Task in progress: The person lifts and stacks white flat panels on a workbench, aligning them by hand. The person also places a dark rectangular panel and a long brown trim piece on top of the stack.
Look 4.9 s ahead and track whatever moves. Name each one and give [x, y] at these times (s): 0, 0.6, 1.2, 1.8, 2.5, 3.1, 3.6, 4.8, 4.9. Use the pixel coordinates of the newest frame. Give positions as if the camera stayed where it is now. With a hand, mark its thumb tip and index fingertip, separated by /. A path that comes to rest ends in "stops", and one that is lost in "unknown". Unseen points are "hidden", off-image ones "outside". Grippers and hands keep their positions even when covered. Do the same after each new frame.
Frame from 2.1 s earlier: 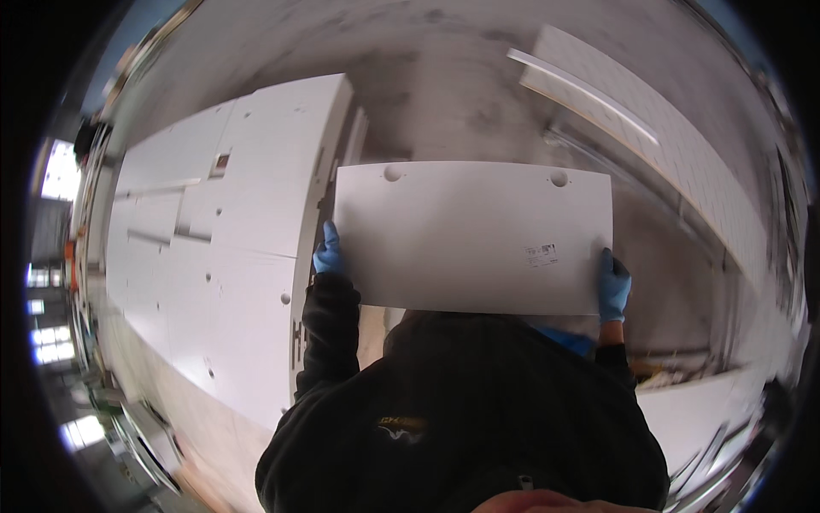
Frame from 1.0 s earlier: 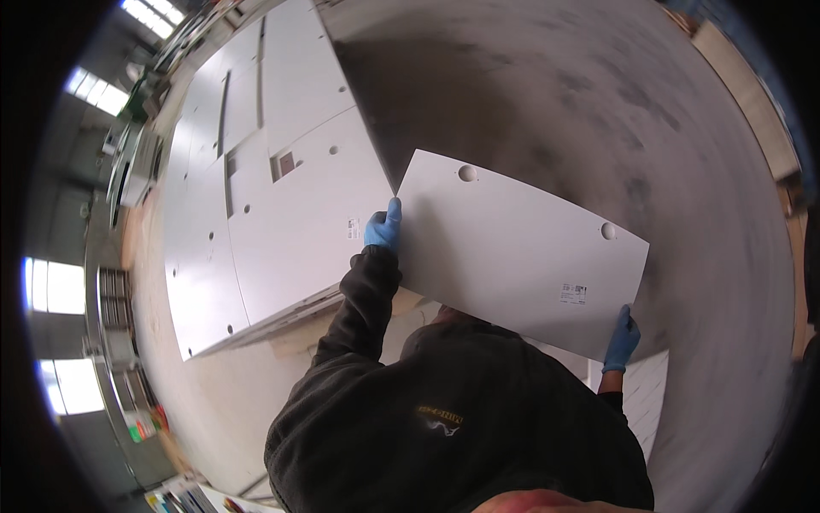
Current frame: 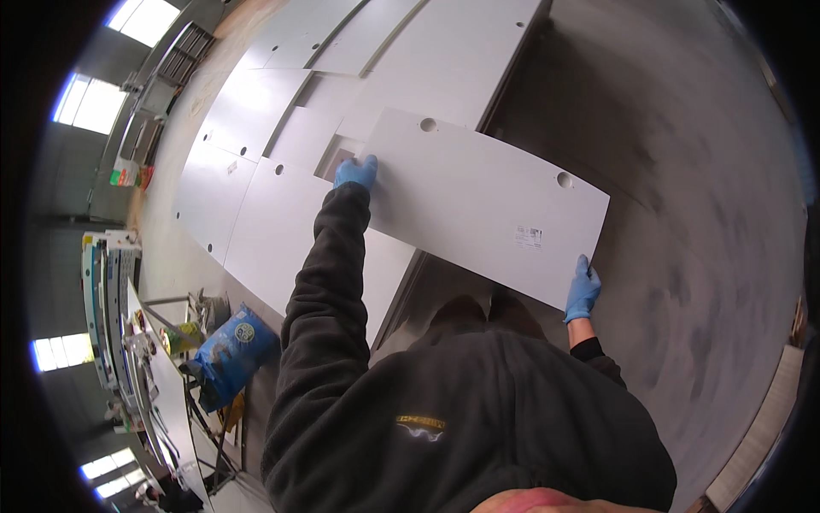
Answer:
short white panel with two hinge holes: [477, 203] [426, 167] [383, 162] [376, 161] [378, 158] [368, 149] [360, 149] [357, 149] [353, 146]
left hand: [371, 155]/[356, 167] [335, 132]/[323, 146] [370, 154]/[339, 140] [362, 151]/[330, 137] [357, 148]/[326, 134] unknown
right hand: [583, 256]/[573, 264] [520, 197]/[515, 206] [462, 203]/[480, 218] [452, 198]/[473, 212] [446, 195]/[464, 208] [448, 196]/[464, 209] [445, 196]/[457, 209] [444, 199]/[457, 212] [440, 200]/[455, 213]

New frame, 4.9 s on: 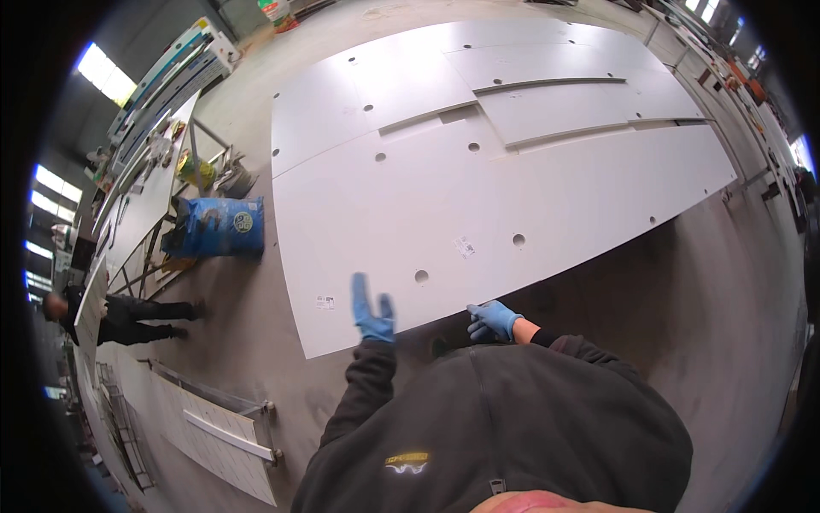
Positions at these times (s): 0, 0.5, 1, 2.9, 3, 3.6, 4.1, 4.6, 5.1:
long white panel with three hinge holes: [91, 308] [91, 308] [91, 308] [648, 200] [649, 195] [674, 187] [671, 189] [660, 188] [637, 196]
left hand: [381, 297]/[359, 279] [255, 329]/[262, 317] [236, 325]/[258, 305] [521, 252]/[522, 244] [533, 244]/[532, 237] [646, 220]/[643, 214] [682, 217]/[677, 207] [674, 218]/[668, 212] [656, 220]/[653, 217]
right hand: [468, 305]/[469, 321] [432, 306]/[433, 315] [433, 244]/[410, 255] [689, 272]/[683, 288] [692, 268]/[689, 285] [713, 216]/[714, 229] [721, 201]/[723, 213] [715, 174]/[717, 183] [707, 170]/[709, 180]

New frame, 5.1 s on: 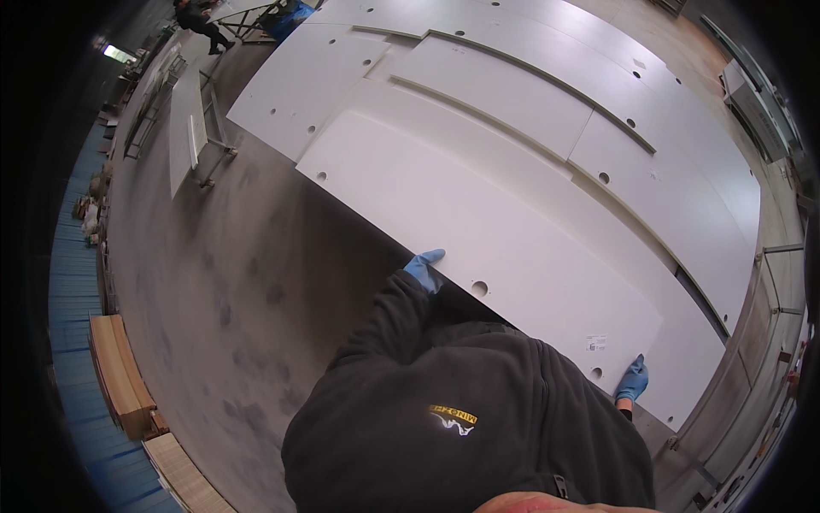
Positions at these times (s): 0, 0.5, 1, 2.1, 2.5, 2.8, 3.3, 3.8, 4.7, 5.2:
short white panel with two hinge holes: [328, 82] [328, 82] [328, 82] [328, 82] [328, 82] [328, 82] [327, 87] [324, 92] [476, 101] [494, 120]
left hand: [441, 252]/[456, 254] [444, 246]/[444, 265] [443, 243]/[441, 263] [440, 237]/[433, 256] [394, 215]/[400, 241] [300, 175]/[305, 186] [305, 167]/[306, 183] [294, 163]/[295, 172] [383, 97]/[392, 99] [364, 118]/[346, 111]
right hand: [641, 355]/[633, 368] [637, 345]/[631, 356] [631, 341]/[626, 355] [627, 341]/[627, 351] [620, 227]/[622, 222] [428, 99]/[437, 99] [381, 61]/[388, 65] [377, 55]/[377, 57] [547, 159]/[548, 158] [542, 171]/[543, 173]

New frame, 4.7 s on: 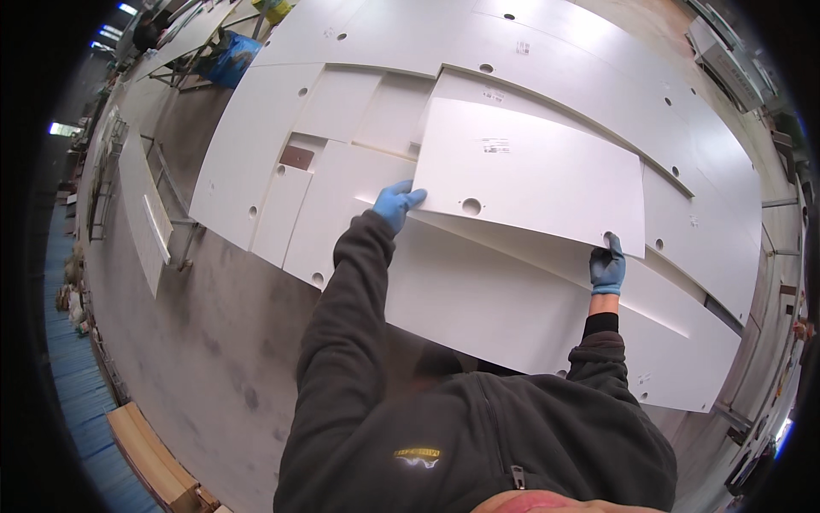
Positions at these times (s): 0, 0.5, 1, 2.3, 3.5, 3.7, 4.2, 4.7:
long white panel with three hinge holes: [538, 317] [538, 317] [573, 318] [497, 301] [478, 295] [475, 301] [470, 305] [479, 298]
left hand: [421, 190]/[429, 186] [397, 219]/[368, 211] [370, 304]/[372, 307] [289, 263]/[283, 270] [283, 258]/[275, 264] [280, 258]/[275, 263] [279, 258]/[276, 263] [272, 250]/[280, 258]
right hand: [611, 237]/[611, 234] [604, 247]/[603, 246] [502, 292]/[520, 263] [399, 252]/[418, 223] [389, 247]/[405, 219] [388, 247]/[404, 219] [386, 245]/[404, 218] [553, 361]/[570, 374]

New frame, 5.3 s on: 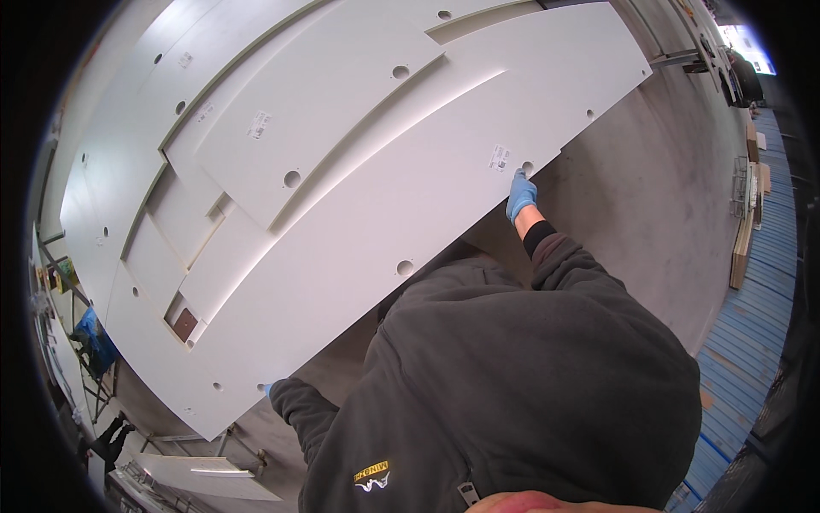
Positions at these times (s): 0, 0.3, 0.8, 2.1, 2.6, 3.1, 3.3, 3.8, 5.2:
short white panel with two hinge holes: [311, 97] [311, 97] [311, 97] [311, 97] [307, 102] [310, 105] [311, 103] [310, 103] [217, 198]
left hand: [252, 367]/[267, 366] [252, 365]/[268, 365] [267, 374]/[284, 372] [254, 366]/[254, 379] [267, 190]/[241, 214] [247, 187]/[245, 207] [238, 188]/[243, 208] [238, 185]/[243, 205] [167, 286]/[177, 298]
right hand: [520, 166]/[512, 180] [522, 166]/[514, 179] [532, 160]/[520, 162] [506, 169]/[515, 188] [430, 49]/[448, 38] [424, 31]/[446, 46] [420, 28]/[445, 43] [414, 35]/[439, 43] [290, 122]/[322, 113]

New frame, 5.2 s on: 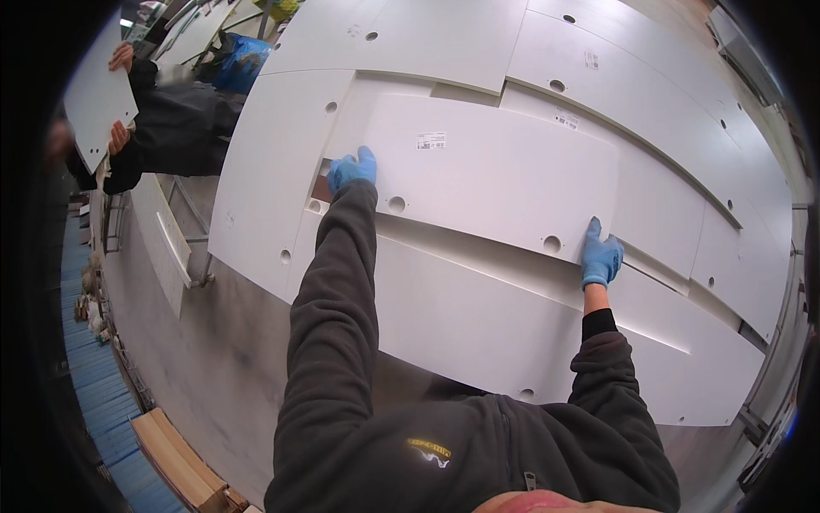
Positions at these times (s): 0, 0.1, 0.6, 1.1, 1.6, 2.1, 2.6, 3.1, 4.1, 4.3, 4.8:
short white panel with two hinge holes: [487, 171] [482, 168] [480, 169] [449, 168] [424, 178] [405, 185] [406, 186] [427, 202] [493, 259] stops
left hand: [365, 150]/[353, 164] [367, 150]/[353, 161] [406, 197]/[368, 173] [411, 200]/[379, 167] [390, 208]/[358, 176] [381, 210]/[350, 178] [379, 212]/[349, 179] [375, 209]/[346, 179] [448, 261]/[427, 215] [450, 260]/[430, 215] [336, 231]/[339, 218]
right hand: [593, 220]/[606, 239] [586, 221]/[602, 238] [588, 219]/[601, 246] [570, 230]/[593, 244] [547, 240]/[572, 248] [536, 249]/[560, 258] [532, 253]/[554, 263] [526, 270]/[554, 253] [507, 296]/[527, 270] [506, 296]/[526, 269] [517, 299]/[530, 262]

